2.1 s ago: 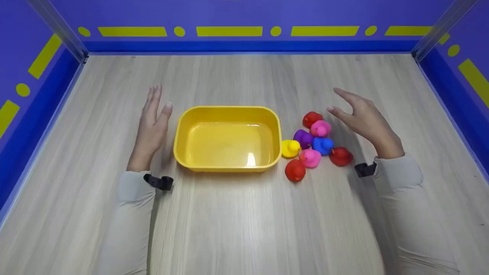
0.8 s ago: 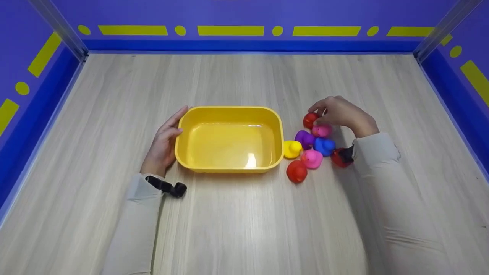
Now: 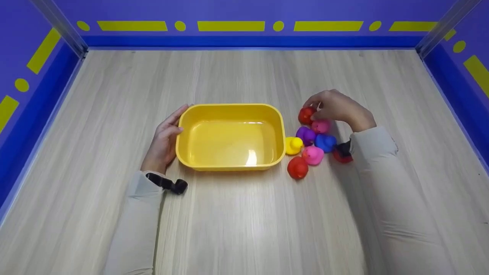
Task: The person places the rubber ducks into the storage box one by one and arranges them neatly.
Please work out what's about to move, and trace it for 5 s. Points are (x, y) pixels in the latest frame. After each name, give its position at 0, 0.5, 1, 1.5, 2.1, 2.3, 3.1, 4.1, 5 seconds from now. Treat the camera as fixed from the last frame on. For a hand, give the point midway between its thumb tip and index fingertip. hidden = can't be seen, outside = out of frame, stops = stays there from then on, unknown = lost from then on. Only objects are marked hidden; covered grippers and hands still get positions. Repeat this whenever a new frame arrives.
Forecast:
red rubber duck: (307, 115) (300, 108) (286, 101) (264, 99) (228, 114) (219, 119) (208, 131) stops
right hand: (312, 118) (303, 113) (289, 106) (267, 104) (231, 117) (223, 121) (209, 132) (209, 136) (221, 126)

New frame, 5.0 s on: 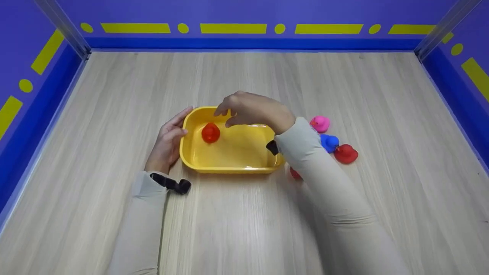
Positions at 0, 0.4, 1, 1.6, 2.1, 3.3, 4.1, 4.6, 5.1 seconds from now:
right hand: (224, 126) (242, 117) (266, 116) (294, 114) (310, 116) (320, 126) stops

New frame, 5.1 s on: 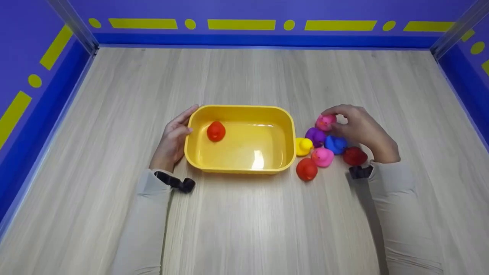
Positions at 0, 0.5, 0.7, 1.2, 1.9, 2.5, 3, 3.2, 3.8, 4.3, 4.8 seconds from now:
pink rubber duck: (325, 122) (323, 118) (321, 115) (308, 108) (286, 104) (275, 109) (267, 115) (262, 116) (250, 118) (239, 123) (236, 128)
right hand: (329, 126) (323, 123) (323, 119) (309, 113) (288, 110) (276, 114) (267, 119) (263, 120) (251, 123) (240, 126) (237, 132)

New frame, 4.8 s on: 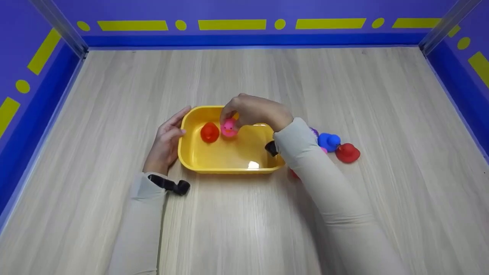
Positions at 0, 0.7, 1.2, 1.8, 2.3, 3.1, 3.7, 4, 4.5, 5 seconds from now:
right hand: (231, 132) (230, 133) (229, 133) (228, 133) (227, 131) (252, 124) (265, 122) (274, 123) (289, 126) (299, 132)

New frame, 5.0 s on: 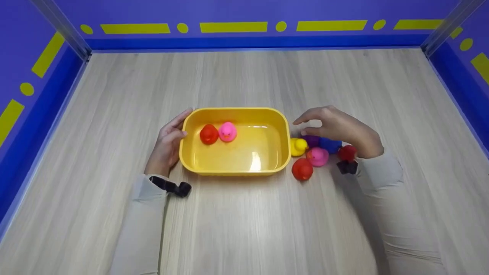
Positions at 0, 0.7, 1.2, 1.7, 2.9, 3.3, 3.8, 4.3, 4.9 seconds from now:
purple rubber duck: (311, 140) (311, 140) (311, 137) (310, 136) (307, 134) (305, 131) (304, 127) (301, 122) (297, 119)
right hand: (301, 133) (309, 140) (314, 144) (315, 143) (313, 138) (311, 136) (309, 132) (306, 128) (302, 124)

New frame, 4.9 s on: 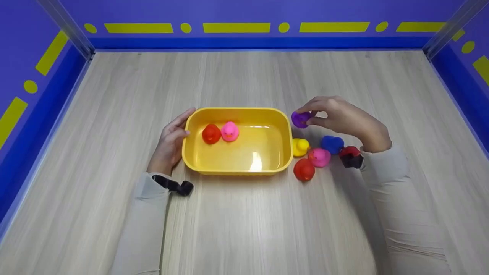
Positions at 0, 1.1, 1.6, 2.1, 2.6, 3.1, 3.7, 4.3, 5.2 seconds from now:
purple rubber duck: (301, 118) (286, 115) (277, 115) (265, 117) (257, 121) (250, 123) (246, 128) (248, 130) (248, 133)
right hand: (304, 124) (289, 121) (280, 121) (268, 122) (260, 126) (252, 127) (248, 132) (250, 133) (250, 136)

